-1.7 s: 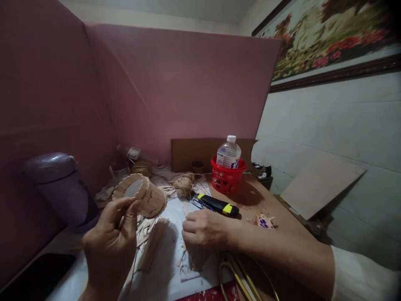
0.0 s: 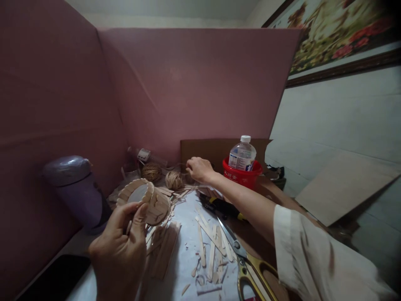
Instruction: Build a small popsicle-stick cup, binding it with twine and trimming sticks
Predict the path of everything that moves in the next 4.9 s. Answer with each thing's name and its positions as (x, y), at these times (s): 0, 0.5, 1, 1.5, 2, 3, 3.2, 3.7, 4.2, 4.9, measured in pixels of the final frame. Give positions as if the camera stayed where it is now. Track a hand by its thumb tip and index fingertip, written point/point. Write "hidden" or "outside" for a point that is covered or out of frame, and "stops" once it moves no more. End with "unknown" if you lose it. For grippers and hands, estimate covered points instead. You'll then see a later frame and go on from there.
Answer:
popsicle-stick cup: (145, 202) (147, 202) (147, 203) (147, 204) (149, 206) (153, 208) stops
black and yellow utility knife: (222, 207) (222, 207) (222, 207) (222, 207) (222, 207) (235, 204) (232, 202) (223, 192) stops
blue thread snips: (213, 210) (213, 210) (213, 210) (213, 210) (213, 210) (213, 210) (213, 210) (212, 208) (205, 209) (203, 214)
left hand: (145, 206)/(141, 205) (146, 207)/(143, 206) (145, 208)/(143, 206) (148, 207)/(146, 205) (150, 208)/(149, 206) (153, 207)/(153, 206) stops
right hand: (188, 171)/(186, 166) (199, 189)/(199, 184) (199, 188)/(199, 183) (202, 190)/(202, 188) (219, 198)/(215, 194) (230, 204)/(231, 199) (230, 203)/(233, 199) (221, 210)/(223, 210) (220, 209)/(219, 211) (218, 214)/(215, 215)

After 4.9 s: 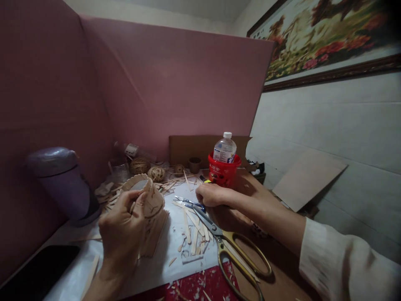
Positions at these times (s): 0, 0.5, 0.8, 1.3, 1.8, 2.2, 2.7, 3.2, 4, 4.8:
popsicle-stick cup: (145, 196) (144, 197) (144, 197) (145, 197) (153, 199) (167, 204) (185, 203) (185, 205) (186, 218) (181, 219)
blue thread snips: (189, 202) (185, 201) (192, 191) stops
short popsicle-stick piece: hidden hidden hidden hidden hidden hidden (200, 195) (208, 189) (196, 199) (191, 200)
left hand: (144, 195)/(143, 194) (144, 195)/(144, 195) (145, 195)/(144, 194) (146, 196)/(145, 196) (155, 199)/(155, 198) (168, 205)/(169, 204) (184, 204)/(186, 201) (184, 203)/(169, 187) (185, 208)/(188, 195) (188, 211)/(185, 199)
right hand: (202, 202)/(200, 203) (195, 204)/(197, 205) (198, 196)/(199, 194) (193, 204)/(190, 207) (193, 208)/(195, 214) (185, 196)/(185, 198) (200, 197)/(204, 198) (208, 195)/(209, 197) (196, 214)/(200, 213) (191, 215)/(194, 220)

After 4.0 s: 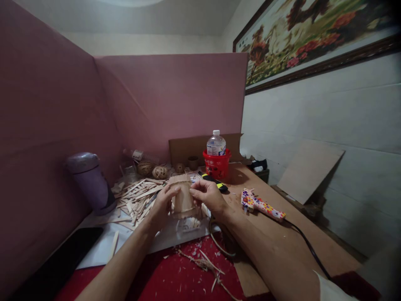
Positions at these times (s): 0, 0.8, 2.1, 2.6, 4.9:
popsicle-stick cup: (182, 195) (178, 196) (180, 187) stops
short popsicle-stick piece: (189, 181) (186, 182) (197, 179) (198, 179) hidden
left hand: (180, 187)/(184, 181) (183, 189)/(182, 184) (189, 187)/(178, 177) (161, 181)/(162, 179) (162, 193)/(164, 185)
right hand: (189, 191)/(193, 192) (185, 193)/(188, 197) (195, 185)/(199, 188) (196, 186)/(198, 189) unknown

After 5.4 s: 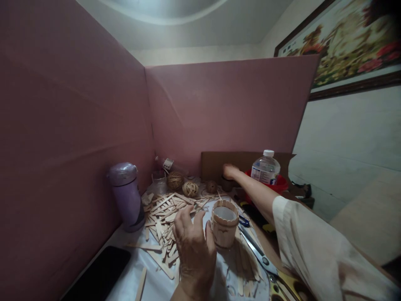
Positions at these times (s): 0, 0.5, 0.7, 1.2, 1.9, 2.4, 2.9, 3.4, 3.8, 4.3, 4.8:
gold-handled scissors: (271, 270) (271, 270) (271, 270) (271, 270) (271, 270) (272, 273) (281, 292) outside outside outside outside
short popsicle-stick piece: hidden hidden hidden (232, 168) (242, 248) (245, 253) (252, 260) (254, 267) (256, 269) (260, 274) (259, 273)
left hand: (203, 222)/(205, 213) (202, 221)/(205, 212) (201, 221)/(204, 212) (204, 217)/(207, 224) (240, 237)/(241, 246) (252, 249)/(244, 248) (253, 250)/(252, 264) (254, 258)/(249, 274) (255, 259)/(251, 279) (260, 261)/(254, 282) (257, 258)/(253, 281)
right hand: (221, 174)/(223, 171) (222, 173)/(223, 169) (225, 171)/(226, 167) (232, 165)/(233, 163) (254, 246)/(253, 252) outside/(278, 275) unknown

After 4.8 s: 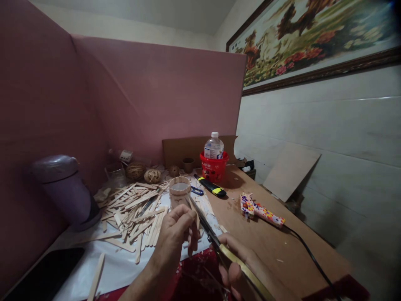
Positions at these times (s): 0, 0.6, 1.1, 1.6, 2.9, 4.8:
left hand: (196, 210)/(193, 226) (196, 210)/(194, 225) (197, 211)/(194, 225) (198, 214)/(192, 228) (203, 217)/(198, 234) (204, 218)/(198, 237)
right hand: (230, 263)/(213, 259) (218, 269)/(209, 265) (212, 273)/(212, 266) (223, 261)/(205, 261) (224, 256)/(209, 264) (212, 272)/(201, 249)

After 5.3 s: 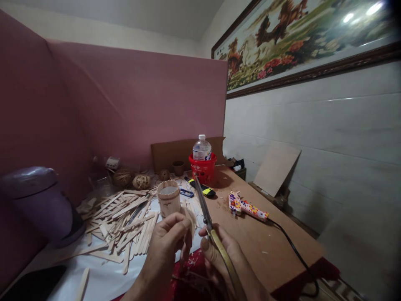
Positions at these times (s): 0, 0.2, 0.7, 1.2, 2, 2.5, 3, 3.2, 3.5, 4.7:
gold-handled scissors: (211, 232) (215, 229) (222, 217) (218, 208) (205, 247) (201, 249) (200, 249) stops
short popsicle-stick piece: (190, 219) (195, 222) (198, 230) (198, 225) (181, 221) (181, 223) (180, 221) (180, 220) (180, 221) (185, 227)
left hand: (191, 217)/(188, 234) (195, 220)/(194, 233) (194, 219)/(198, 219) (201, 227)/(199, 243) (180, 212)/(178, 227) (180, 213)/(177, 229) (179, 212)/(177, 228) (180, 212)/(178, 229) (180, 213)/(177, 230) (184, 216)/(181, 233)
right hand: (200, 238)/(201, 236) (194, 239)/(205, 224) (199, 227)/(212, 212) (198, 216)/(207, 201) (206, 254)/(186, 255) (199, 263)/(183, 265) (201, 261)/(183, 257) (198, 267)/(182, 262) (196, 270)/(181, 259) (192, 272)/(175, 245)

